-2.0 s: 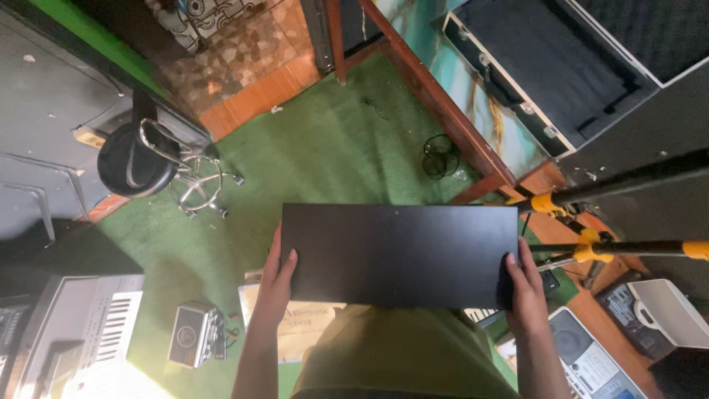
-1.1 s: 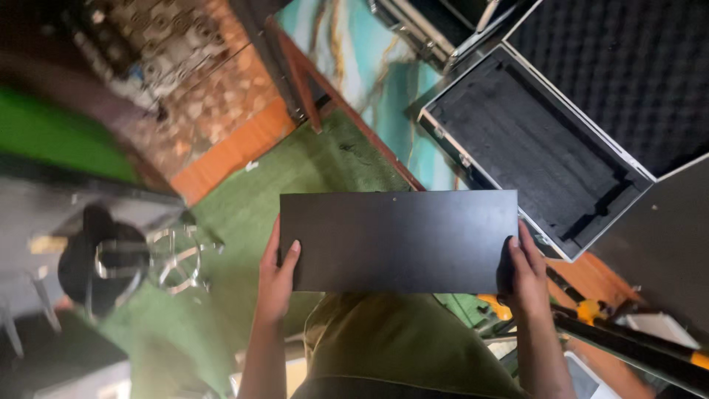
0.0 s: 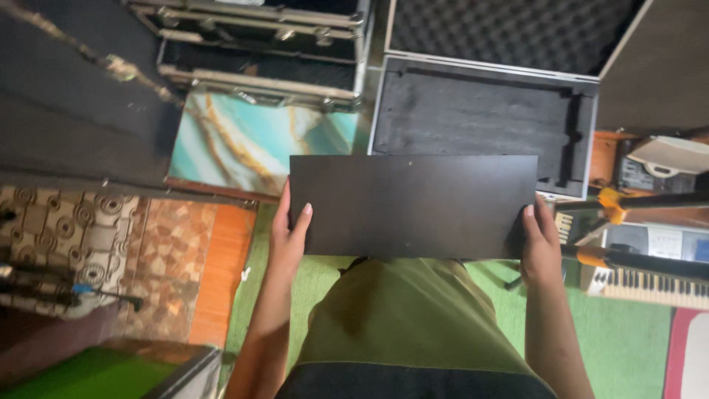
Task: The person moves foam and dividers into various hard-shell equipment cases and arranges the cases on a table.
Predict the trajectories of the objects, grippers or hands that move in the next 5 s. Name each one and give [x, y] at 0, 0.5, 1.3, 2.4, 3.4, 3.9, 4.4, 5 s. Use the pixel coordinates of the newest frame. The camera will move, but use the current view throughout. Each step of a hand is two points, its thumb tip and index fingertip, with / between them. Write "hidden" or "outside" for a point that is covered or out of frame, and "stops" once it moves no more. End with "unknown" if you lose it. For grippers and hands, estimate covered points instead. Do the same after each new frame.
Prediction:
flat black rectangular receiver unit: [412, 207] [481, 156] [482, 128] [490, 120] stops
left hand: [310, 207]/[291, 178] [392, 136]/[377, 110] [409, 111]/[393, 92] [408, 108]/[400, 88] [402, 123]/[390, 112] [401, 119]/[392, 108] [397, 116]/[393, 99] [404, 118]/[398, 95]
right hand: [529, 209]/[530, 192] [586, 175]/[586, 166] [566, 141]/[584, 134] [562, 139]/[597, 121] [562, 147]/[591, 129] [579, 150]/[584, 131] [601, 160]/[593, 145] [583, 158]/[580, 156]

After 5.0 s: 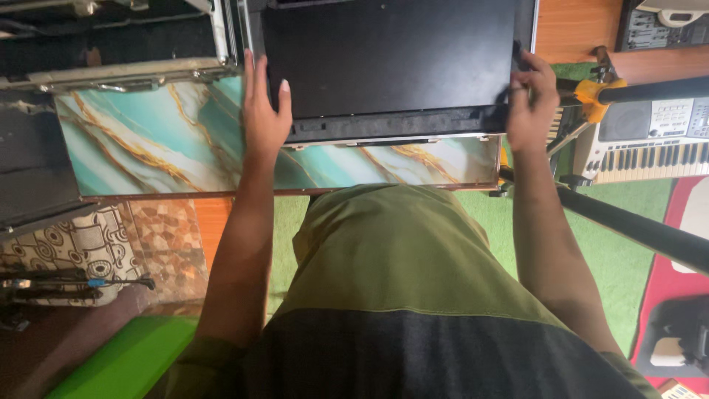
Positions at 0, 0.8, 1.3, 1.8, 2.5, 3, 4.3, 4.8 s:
left hand: [282, 83]/[263, 55] [386, 81]/[377, 34] [359, 72]/[342, 16] [356, 71]/[339, 16] outside outside outside [355, 120]/[342, 68]
right hand: [515, 84]/[513, 80] [434, 73]/[455, 34] [423, 72]/[444, 15] [425, 70]/[444, 15] outside outside outside [424, 112]/[433, 60]

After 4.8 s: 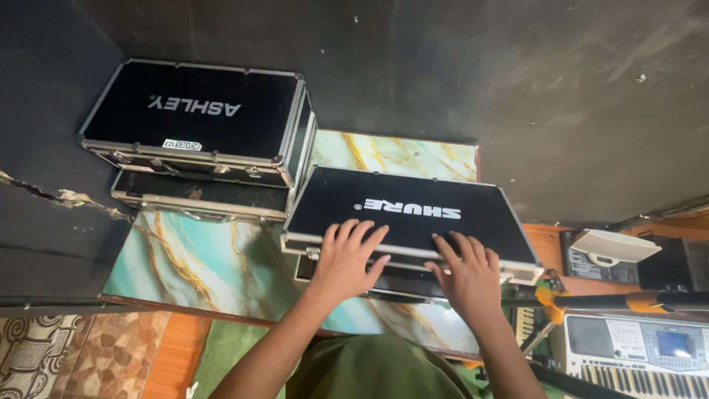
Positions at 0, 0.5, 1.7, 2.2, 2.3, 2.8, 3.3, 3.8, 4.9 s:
black aluminum-edged Shure case: [410, 227] [400, 239] [405, 235] stops
left hand: [385, 259]/[384, 228] [377, 293]/[379, 248] [325, 292]/[313, 239] [318, 291]/[302, 246] [319, 292]/[296, 251] [317, 287]/[297, 254] [321, 288]/[297, 257] [325, 288]/[294, 256] [301, 241]/[306, 234]
right hand: [428, 265]/[436, 235] [412, 296]/[416, 259] [468, 305]/[500, 269] [464, 314]/[501, 282] [465, 313]/[501, 283] [467, 309]/[502, 285] [467, 311]/[503, 289] [462, 313]/[506, 291] [514, 264]/[493, 256]

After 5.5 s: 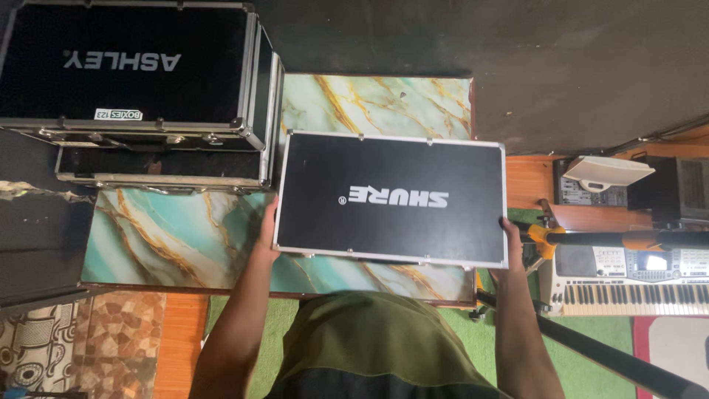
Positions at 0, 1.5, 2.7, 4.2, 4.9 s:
black aluminum-edged Shure case: [393, 198] [248, 281] [140, 171] [34, 32] [52, 32]
left hand: [277, 198]/[299, 199] [27, 374]/[45, 313] outside outside outside
right hand: [505, 221]/[485, 216] [436, 273]/[422, 266] [282, 192]/[284, 176] [131, 70]/[139, 59] [146, 71]/[175, 38]

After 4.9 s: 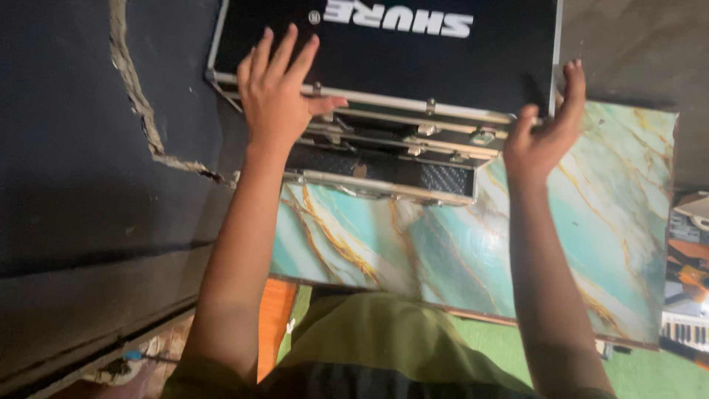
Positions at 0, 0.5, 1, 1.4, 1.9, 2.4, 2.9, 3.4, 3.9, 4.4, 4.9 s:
black aluminum-edged Shure case: [388, 42] [388, 41] [385, 25] [385, 25] [385, 25] [385, 25] [385, 25] hidden hidden hidden hidden
left hand: [349, 104]/[314, 39] [350, 104]/[313, 38] [389, 191]/[389, 131] [399, 263]/[403, 206] [394, 236]/[409, 204] [494, 332]/[518, 302] outside outside outside outside outside
right hand: [528, 103]/[571, 73] [498, 126]/[561, 98] [595, 195]/[638, 147] [634, 306]/[654, 263] [579, 352]/[607, 328] outside outside outside outside outside outside

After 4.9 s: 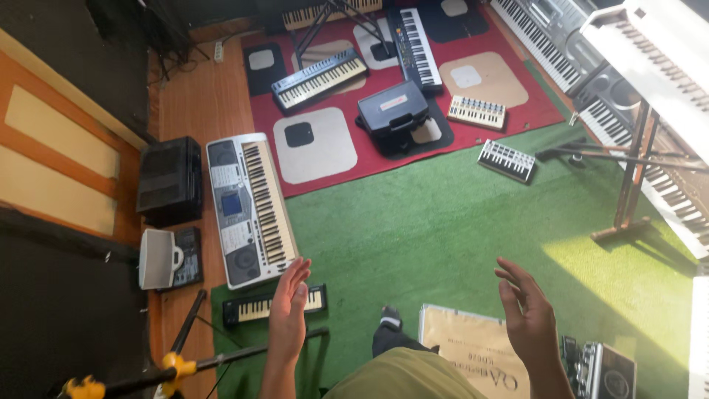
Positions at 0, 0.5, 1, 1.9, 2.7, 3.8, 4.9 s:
black plastic microphone case with red-lettered label: [393, 107] [393, 107] [393, 107] [393, 107] [393, 107] [393, 107] [397, 91]
left hand: [304, 283]/[301, 259] [329, 173]/[325, 163] [337, 66]/[338, 61] outside outside [358, 101]/[356, 107] [373, 102]/[364, 105]
right hand: [503, 283]/[502, 260] [493, 170]/[493, 157] [461, 88]/[467, 77] outside outside [438, 68]/[438, 70] [426, 80]/[427, 81]

